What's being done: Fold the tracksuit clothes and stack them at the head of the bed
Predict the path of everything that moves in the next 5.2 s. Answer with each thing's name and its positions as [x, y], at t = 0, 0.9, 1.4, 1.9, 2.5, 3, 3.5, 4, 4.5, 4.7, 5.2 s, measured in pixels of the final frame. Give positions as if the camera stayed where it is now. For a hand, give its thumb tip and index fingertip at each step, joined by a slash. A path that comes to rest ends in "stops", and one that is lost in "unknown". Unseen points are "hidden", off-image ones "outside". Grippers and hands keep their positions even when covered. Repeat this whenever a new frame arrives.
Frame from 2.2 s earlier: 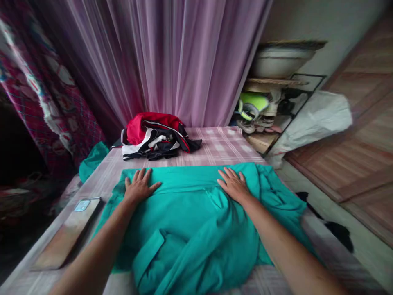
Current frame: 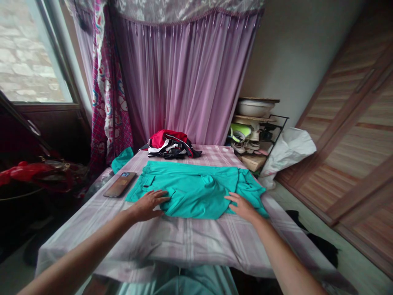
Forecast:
left hand: [162, 214]/[170, 200] [166, 176]/[163, 175] [157, 172]/[156, 172] [158, 164]/[156, 163] [177, 170]/[177, 168] [200, 184]/[199, 186] [176, 167]/[175, 166] [152, 165]/[146, 161] [163, 167]/[159, 162] [167, 170]/[162, 165] [167, 171]/[162, 165]
right hand: [230, 205]/[223, 198] [216, 178]/[215, 178] [231, 178]/[229, 179] [218, 167]/[218, 167] [212, 165]/[211, 164] [225, 168]/[225, 169] [228, 168]/[228, 167] [227, 167]/[228, 169] [201, 163]/[199, 161] [192, 170]/[192, 167] [223, 170]/[225, 167]

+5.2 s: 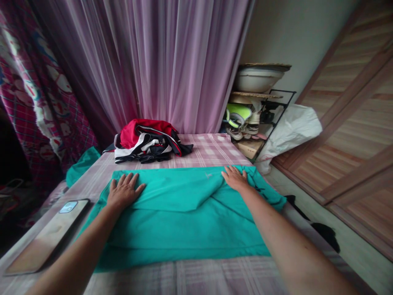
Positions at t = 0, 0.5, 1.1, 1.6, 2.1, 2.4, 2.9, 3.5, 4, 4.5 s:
teal tracksuit jacket: [187, 211] [188, 212] [190, 212] [192, 212] [193, 213] [195, 212] [191, 211] [191, 210] [194, 211] [200, 211]
right hand: [224, 171]/[224, 166] [204, 196]/[201, 185] [201, 203]/[196, 206] [211, 179]/[213, 171] [184, 188]/[184, 179] [184, 190]/[184, 181] [184, 190]/[184, 181] [184, 190]/[184, 181] [184, 190]/[184, 181] [222, 179]/[224, 172]

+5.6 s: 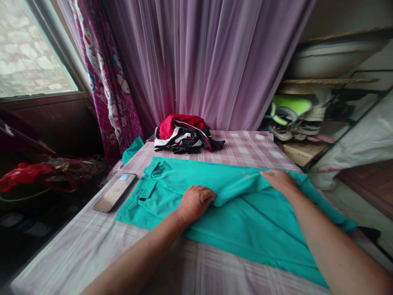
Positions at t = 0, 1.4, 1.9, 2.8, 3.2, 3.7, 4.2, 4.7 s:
teal tracksuit jacket: [226, 205] [214, 203] [213, 203] [207, 203] stops
left hand: [215, 198]/[216, 199] [226, 219]/[223, 213] [207, 190]/[204, 175] unknown

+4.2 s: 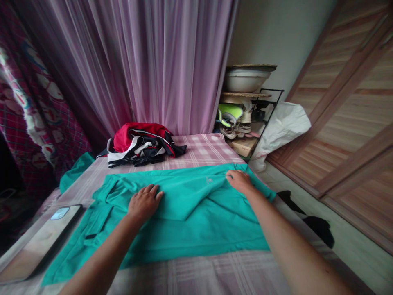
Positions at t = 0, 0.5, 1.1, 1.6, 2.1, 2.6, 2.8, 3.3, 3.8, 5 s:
teal tracksuit jacket: [176, 211] [178, 212] [177, 212] [178, 211] [178, 212] [178, 212] [179, 212] [184, 212] [184, 213] [180, 213]
left hand: [161, 194]/[158, 186] [145, 196]/[140, 188] [184, 210]/[178, 191] [184, 209]/[178, 191] [185, 209]/[179, 191] [164, 198]/[160, 186] [139, 188]/[134, 178] [137, 186]/[126, 184] [131, 180]/[124, 175] [163, 187]/[158, 178]
right hand: [227, 177]/[225, 177] [220, 171]/[218, 167] [211, 180]/[211, 173] [194, 181]/[194, 174] [194, 178]/[198, 171] [202, 176]/[205, 170] [202, 177]/[207, 170] [200, 173]/[203, 166] [199, 176]/[203, 170] [194, 175]/[197, 168]

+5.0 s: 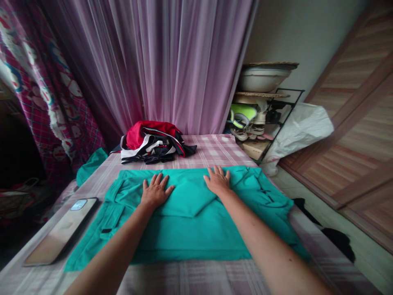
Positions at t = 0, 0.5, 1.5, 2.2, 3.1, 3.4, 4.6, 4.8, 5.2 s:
teal tracksuit jacket: [189, 212] [191, 211] [186, 212] [185, 213] [183, 212] [184, 211] [198, 214] stops
right hand: [204, 175]/[208, 168] [199, 179]/[202, 172] [223, 174]/[230, 170] [217, 174]/[221, 168] [196, 184]/[197, 177] [195, 184]/[197, 177] [190, 185]/[192, 175] [187, 196]/[188, 185] unknown

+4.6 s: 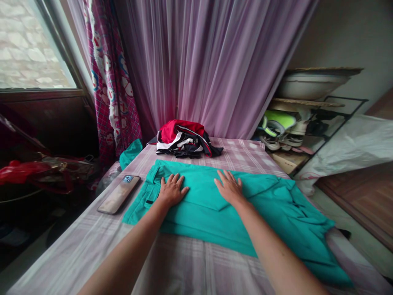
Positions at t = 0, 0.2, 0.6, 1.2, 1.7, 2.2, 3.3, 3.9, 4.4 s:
teal tracksuit jacket: [221, 209] [223, 209] [222, 209] [218, 203] [209, 201] [218, 201] [254, 211] [254, 211] [245, 216]
left hand: [189, 187]/[185, 177] [189, 187]/[185, 177] [182, 188]/[183, 180] [146, 194]/[144, 186] [142, 202]/[138, 204] [146, 195]/[144, 188] [252, 213]/[247, 207] [220, 198]/[216, 187] [199, 163]/[195, 160]
right hand: [216, 182]/[218, 173] [212, 190]/[213, 182] unknown

